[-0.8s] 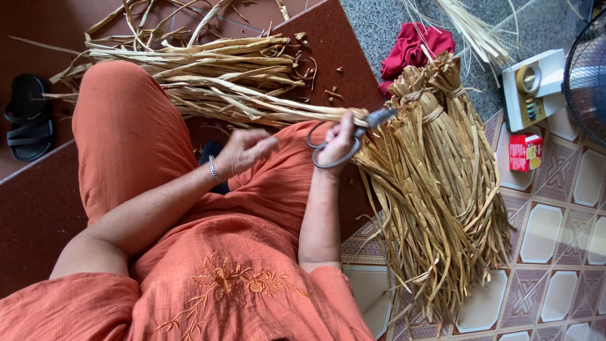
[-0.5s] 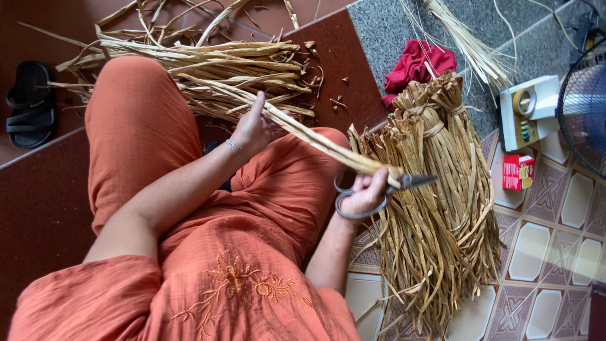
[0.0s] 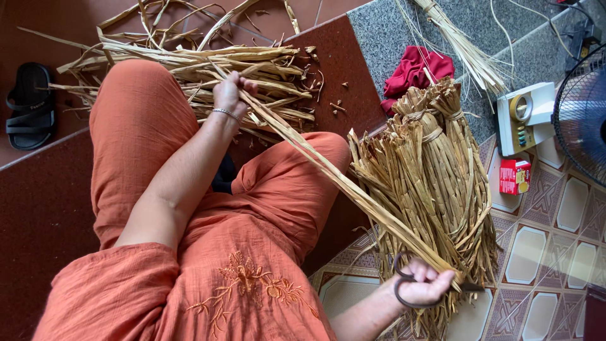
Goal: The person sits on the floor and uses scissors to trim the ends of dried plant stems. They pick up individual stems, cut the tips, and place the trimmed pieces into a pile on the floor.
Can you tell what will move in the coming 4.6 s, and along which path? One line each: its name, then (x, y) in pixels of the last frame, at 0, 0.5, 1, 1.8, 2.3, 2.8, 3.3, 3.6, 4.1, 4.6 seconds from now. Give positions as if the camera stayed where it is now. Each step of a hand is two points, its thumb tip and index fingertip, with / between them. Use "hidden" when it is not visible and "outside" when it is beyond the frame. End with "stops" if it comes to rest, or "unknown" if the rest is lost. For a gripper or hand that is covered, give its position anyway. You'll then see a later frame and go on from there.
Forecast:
black metal scissors: (436, 283) (441, 320) (450, 337) (377, 283) (371, 196) (297, 125) (307, 120) (298, 122) (306, 123) (319, 125)
small bunch of long dried plant stems: (327, 169) (357, 198) (350, 232) (290, 158) (263, 146) (249, 144) (247, 138) (249, 144) (246, 147) (248, 153)
left hand: (238, 63)/(241, 72) (247, 96)/(236, 111) (291, 117)/(288, 141) (267, 53)/(278, 57) (271, 68)/(267, 65) (270, 87)/(269, 84) (256, 68)/(261, 66) (257, 72)/(261, 75) (267, 88)/(273, 87) (275, 103)/(285, 100)
right hand: (458, 276)/(435, 278) (471, 320)/(445, 319) outside/(462, 328) (384, 267)/(374, 271) (392, 198)/(374, 168) (292, 112)/(295, 96) (319, 118)/(293, 107) (304, 125)/(288, 106) (309, 117)/(292, 114) (318, 119)/(317, 97)

